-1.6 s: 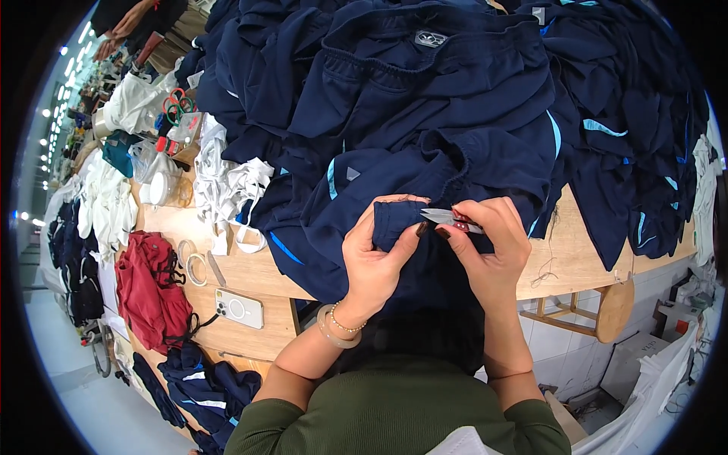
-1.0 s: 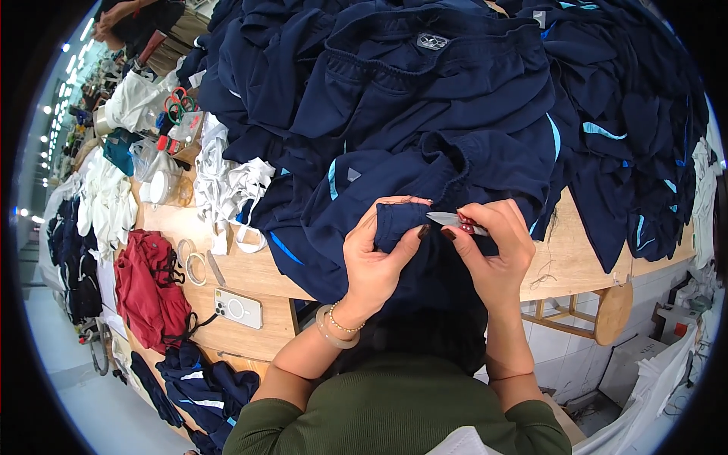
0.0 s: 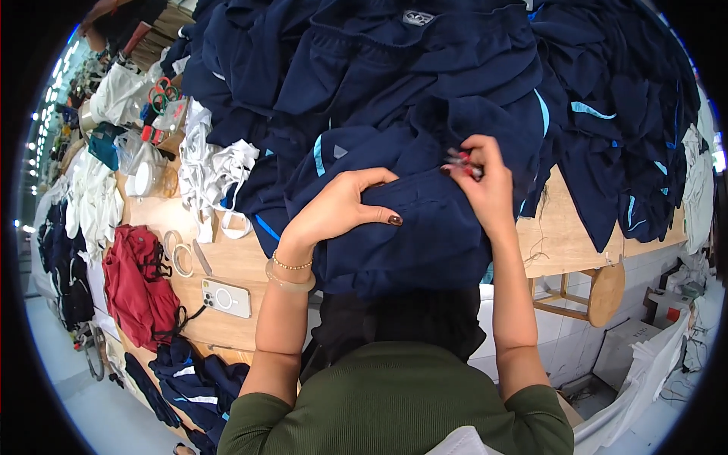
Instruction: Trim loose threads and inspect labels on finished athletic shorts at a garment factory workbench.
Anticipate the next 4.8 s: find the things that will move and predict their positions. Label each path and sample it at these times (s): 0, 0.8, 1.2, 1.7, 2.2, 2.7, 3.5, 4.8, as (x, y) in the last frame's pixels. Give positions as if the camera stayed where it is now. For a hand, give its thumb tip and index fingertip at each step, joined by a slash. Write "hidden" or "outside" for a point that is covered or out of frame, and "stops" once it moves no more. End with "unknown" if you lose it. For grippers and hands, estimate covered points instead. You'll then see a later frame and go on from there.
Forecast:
red-handled thread snips: (465, 165) (512, 194) (493, 202) (529, 186) (506, 172) (536, 171) (511, 154) (441, 218)
navy athletic shorts with light blue trim: (407, 205) (416, 199) (415, 200) (412, 199) (425, 194) (427, 196) (418, 196) (411, 197)
left hand: (398, 222)/(403, 193) (410, 191)/(413, 166) (411, 191)/(415, 168) (413, 186)/(418, 167) (415, 188)/(414, 170) (437, 186)/(432, 184) (413, 214)/(416, 166) (409, 210)/(414, 167)
right hand: (455, 166)/(467, 147) (483, 185)/(482, 175) (463, 193)/(460, 184) (518, 173)/(521, 158) (482, 165)/(475, 175) (520, 157)/(508, 171) (514, 147)/(495, 153) (441, 229)/(444, 226)

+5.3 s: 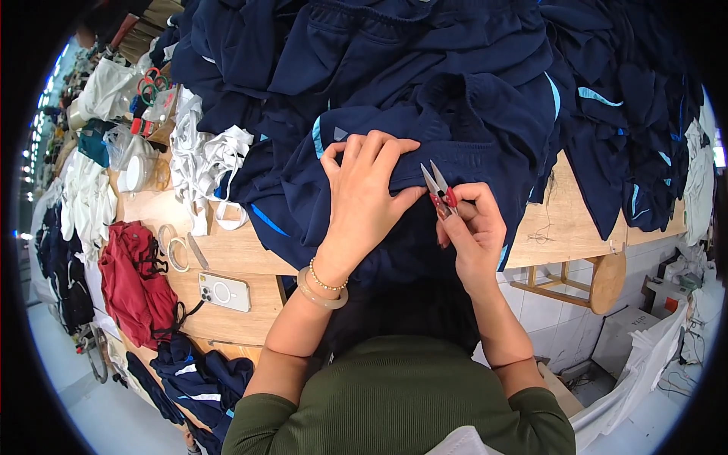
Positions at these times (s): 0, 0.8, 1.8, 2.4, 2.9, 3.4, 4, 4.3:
red-handled thread snips: (444, 197) (476, 200) (499, 168) (477, 179) (456, 188) stops
left hand: (414, 192)/(414, 150) (422, 199)/(413, 153) (417, 182)/(417, 182) (405, 168)/(407, 167) stops
right hand: (443, 210)/(447, 201) (480, 204)/(481, 202) (499, 183)/(496, 165) (469, 191)/(478, 166) (451, 201)/(465, 181) (450, 200)/(463, 181) stops

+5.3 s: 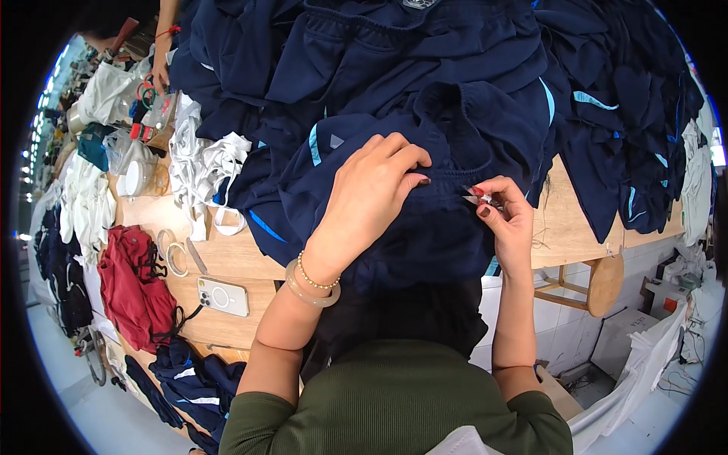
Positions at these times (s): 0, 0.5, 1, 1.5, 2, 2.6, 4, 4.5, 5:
red-handled thread snips: (485, 200) (482, 197) (484, 195) (483, 195) (486, 194) (481, 162) (454, 168) (542, 144) (497, 151)
left hand: (416, 175)/(422, 161) (390, 145)/(393, 145) (415, 171)/(417, 155) (354, 127)/(359, 123) (400, 150)/(397, 145) (420, 202)/(407, 166) (421, 211)/(410, 159) (426, 202)/(416, 161) (256, 109)/(256, 97)
right hand: (474, 205)/(477, 190) (471, 202)/(475, 185) (472, 200)/(476, 183) (473, 200)/(476, 183) (475, 199)/(479, 184) (475, 176)/(488, 152) (454, 181)/(460, 154) (569, 155)/(533, 124) (514, 150)/(495, 135)

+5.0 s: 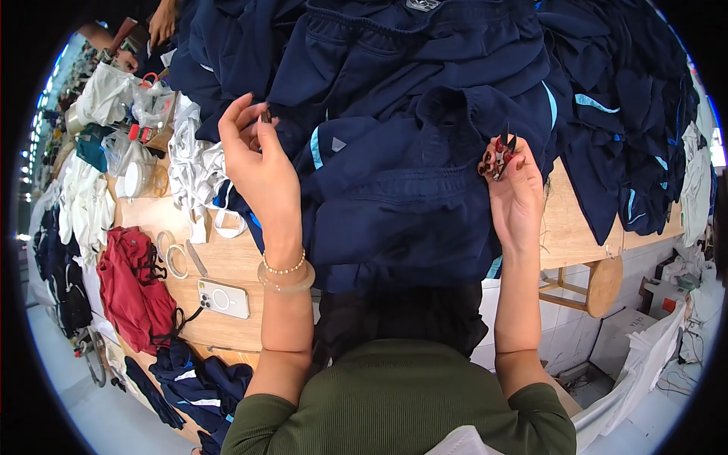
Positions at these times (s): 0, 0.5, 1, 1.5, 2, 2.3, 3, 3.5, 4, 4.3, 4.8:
red-handled thread snips: (500, 156) (495, 160) (461, 179) (451, 178) (453, 174) (449, 173) (490, 159) (481, 229) (512, 152) (520, 149) (518, 149)
left hand: (259, 111)/(259, 98) (414, 166)/(412, 161) (405, 160)/(405, 159) (406, 160)/(404, 160) unknown
right hand: (518, 155)/(499, 140) (504, 158)/(493, 143) (452, 189)/(467, 173) (443, 187)/(455, 170) (445, 184)/(460, 168) (444, 181)/(456, 166) (490, 176)/(486, 163) (473, 218)/(461, 187) (486, 136)/(466, 132) (497, 132)/(475, 131) (493, 134)/(470, 134)

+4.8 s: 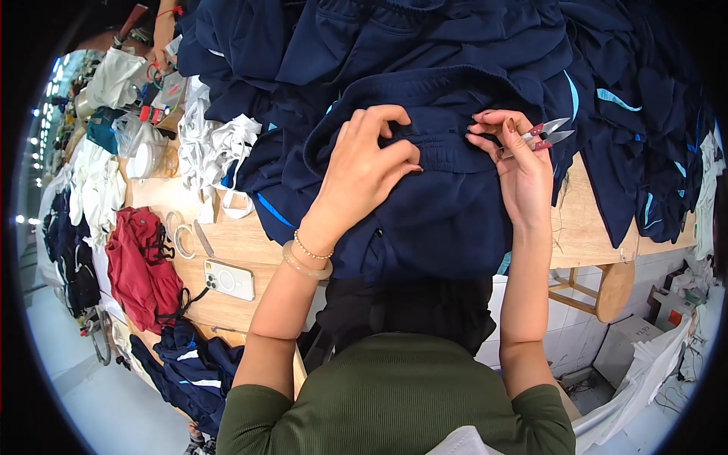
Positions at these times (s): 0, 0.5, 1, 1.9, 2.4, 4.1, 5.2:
red-handled thread snips: (537, 136) (468, 167) (513, 195) (525, 166) (505, 181) (469, 156) (471, 155)
navy athletic shorts with light blue trim: (423, 179) (406, 169) (431, 177) (443, 181) (417, 177) (416, 179) (411, 178)
left hand: (410, 169)/(410, 157) (353, 120)/(344, 117) (427, 165)/(424, 160) (434, 172)/(422, 167) (373, 138)/(372, 114) (414, 153)/(417, 150) (410, 152)/(411, 147)
right hand: (511, 119)/(487, 118) (463, 167)/(456, 135) (493, 183)/(488, 162) (502, 164)/(502, 158) (482, 181)/(482, 162) (469, 168)/(485, 151) (476, 164)/(484, 148)

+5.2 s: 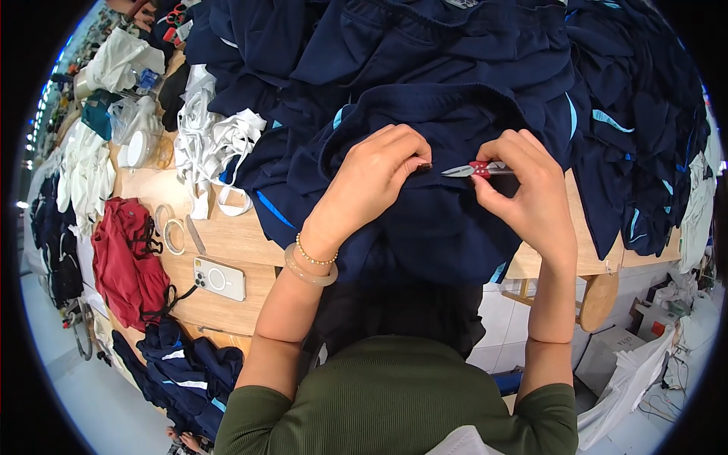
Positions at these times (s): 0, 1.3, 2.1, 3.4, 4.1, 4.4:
red-handled thread snips: (479, 169) (467, 167) (465, 164) (488, 150) (480, 167) (470, 167)
left hand: (419, 162)/(421, 158) (415, 163)/(420, 159) (411, 153)/(415, 152) (426, 185)/(428, 172) (418, 161)/(418, 158) (419, 159)/(419, 156)
right hand: (483, 178)/(492, 164) (472, 173)/(483, 162) (469, 172)/(479, 162) (488, 157)/(488, 144) (485, 176)/(488, 160) (475, 175)/(479, 161)

